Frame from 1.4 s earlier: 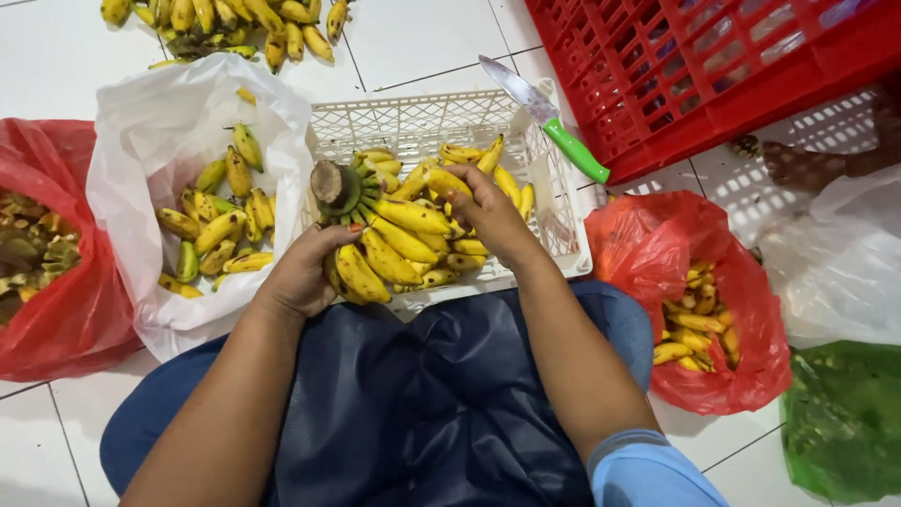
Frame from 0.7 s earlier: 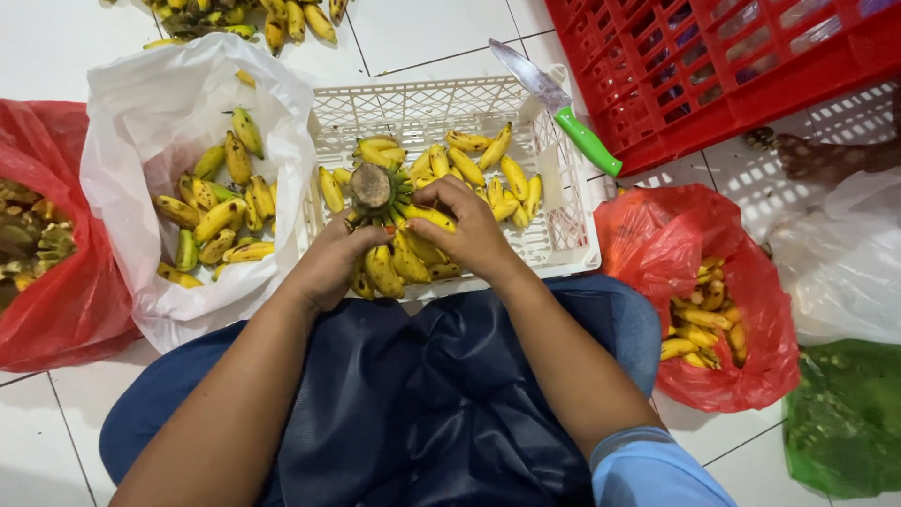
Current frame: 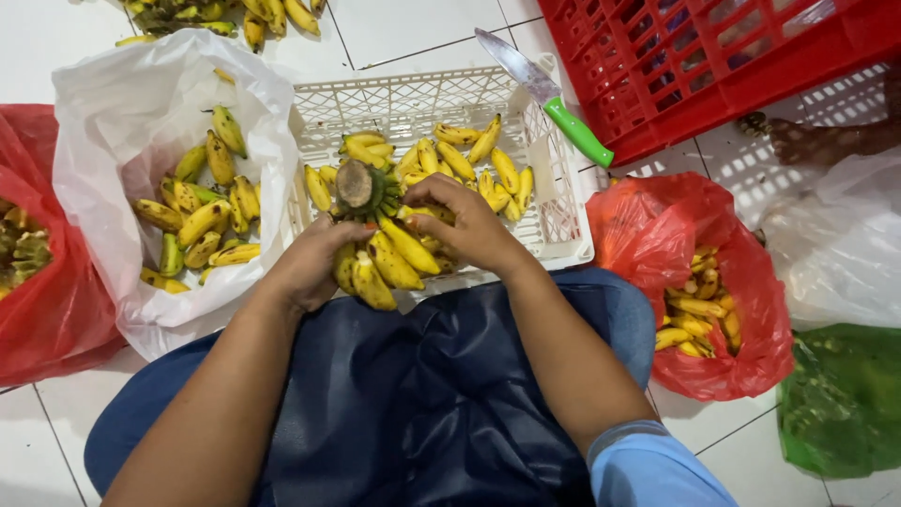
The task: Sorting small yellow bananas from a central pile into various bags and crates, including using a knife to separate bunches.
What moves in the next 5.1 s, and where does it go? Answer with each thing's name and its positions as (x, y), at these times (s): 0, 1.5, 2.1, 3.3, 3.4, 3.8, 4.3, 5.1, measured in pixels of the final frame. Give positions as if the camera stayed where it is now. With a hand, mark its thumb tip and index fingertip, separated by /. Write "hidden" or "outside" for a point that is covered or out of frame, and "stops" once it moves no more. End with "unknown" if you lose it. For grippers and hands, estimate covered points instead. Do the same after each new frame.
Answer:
banana bunch with thick stalk: (373, 225) (284, 172) (275, 176) (296, 192) (340, 193) (337, 198) (333, 191) (340, 179)
left hand: (369, 229)/(374, 204) (279, 168)/(304, 155) (265, 165)/(289, 146) (279, 167)/(327, 149) (320, 178)/(363, 169) (332, 185)/(351, 181) (332, 175)/(346, 184) (343, 188)/(335, 166)
right hand: (407, 218)/(406, 205) (391, 215)/(382, 194) (439, 185)/(437, 159) (426, 173)/(397, 141) (433, 167)/(390, 148) (380, 200)/(372, 175) (391, 198)/(370, 185) (402, 193)/(386, 174)

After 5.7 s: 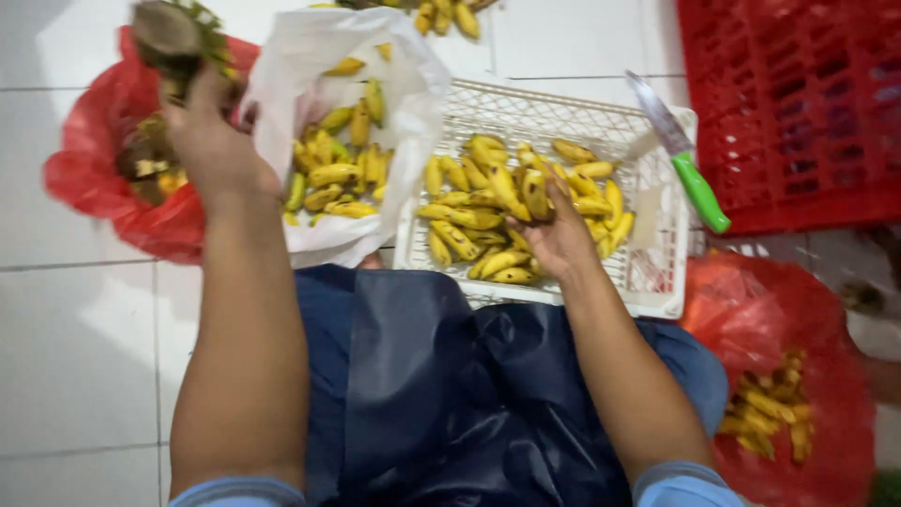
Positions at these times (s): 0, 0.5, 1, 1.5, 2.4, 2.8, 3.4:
banana bunch with thick stalk: (180, 42) (144, 152) (193, 149) (193, 149) (193, 149) hidden hidden
handful of loose yellow bananas: (524, 193) (520, 191) (554, 183) (547, 191) (560, 199) (560, 199) hidden
left hand: (211, 72)/(194, 54) (149, 162)/(115, 174) (154, 171)/(146, 142) (444, 218)/(435, 183) (460, 217)/(451, 226) (404, 157)/(458, 156) (324, 161)/(331, 169)
right hand: (552, 185)/(546, 166) (553, 184)/(541, 179) (578, 177)/(578, 159) (555, 189)/(566, 168) (645, 179)/(595, 196) (400, 249)/(377, 187) (610, 237)/(601, 236)

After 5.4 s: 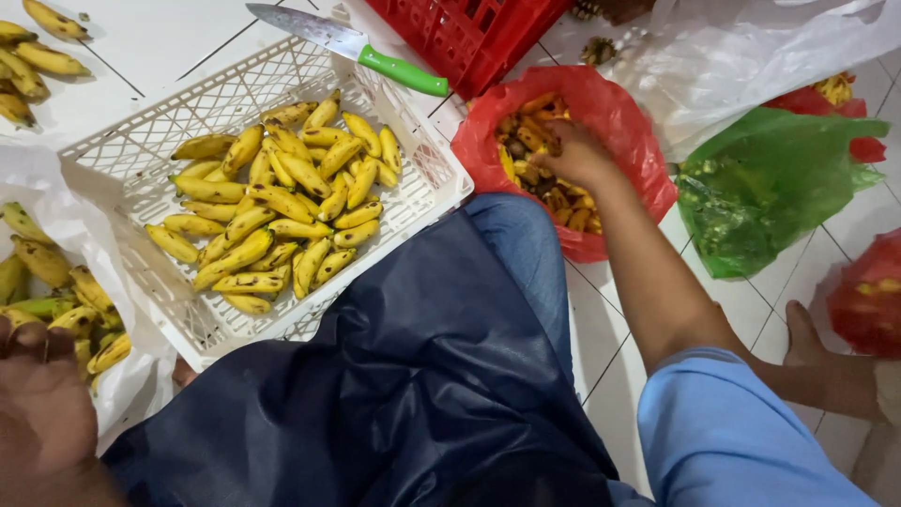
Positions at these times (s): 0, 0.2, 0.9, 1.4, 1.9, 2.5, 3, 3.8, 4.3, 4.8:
pair of small yellow bananas: hidden hidden (555, 158) (402, 175) (397, 188) (397, 188) (397, 188) (397, 188) (397, 188) hidden
few spotted yellow bananas: hidden hidden hidden hidden hidden hidden hidden hidden (560, 147) (383, 186)
left hand: outside outside outside outside outside outside/(7, 313) outside/(2, 312) outside outside/(10, 307) outside/(8, 309)
right hand: (538, 160)/(548, 126) (534, 166)/(552, 133) (572, 160)/(554, 139) (418, 186)/(388, 167) (412, 184)/(389, 163) (569, 173)/(553, 157) (538, 133)/(531, 107) (529, 138)/(536, 134) (580, 157)/(547, 135) (401, 212)/(381, 170)

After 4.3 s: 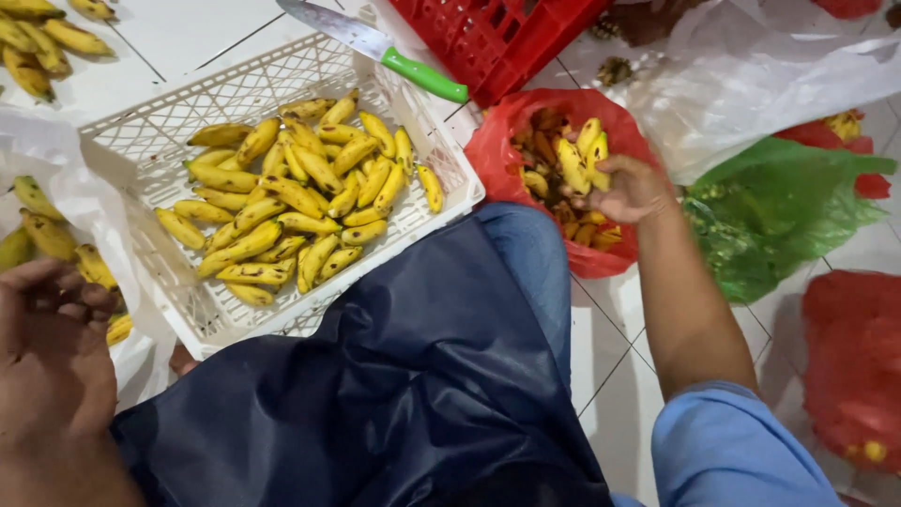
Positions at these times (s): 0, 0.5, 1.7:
few spotted yellow bananas: (584, 158) (406, 183) hidden
green-handled knife: (383, 54) (383, 54) (767, 391)
left hand: (17, 279)/(44, 273) (8, 285)/(42, 275) (419, 250)/(428, 243)
right hand: (604, 169)/(572, 146) (422, 210)/(406, 168) (744, 391)/(754, 377)

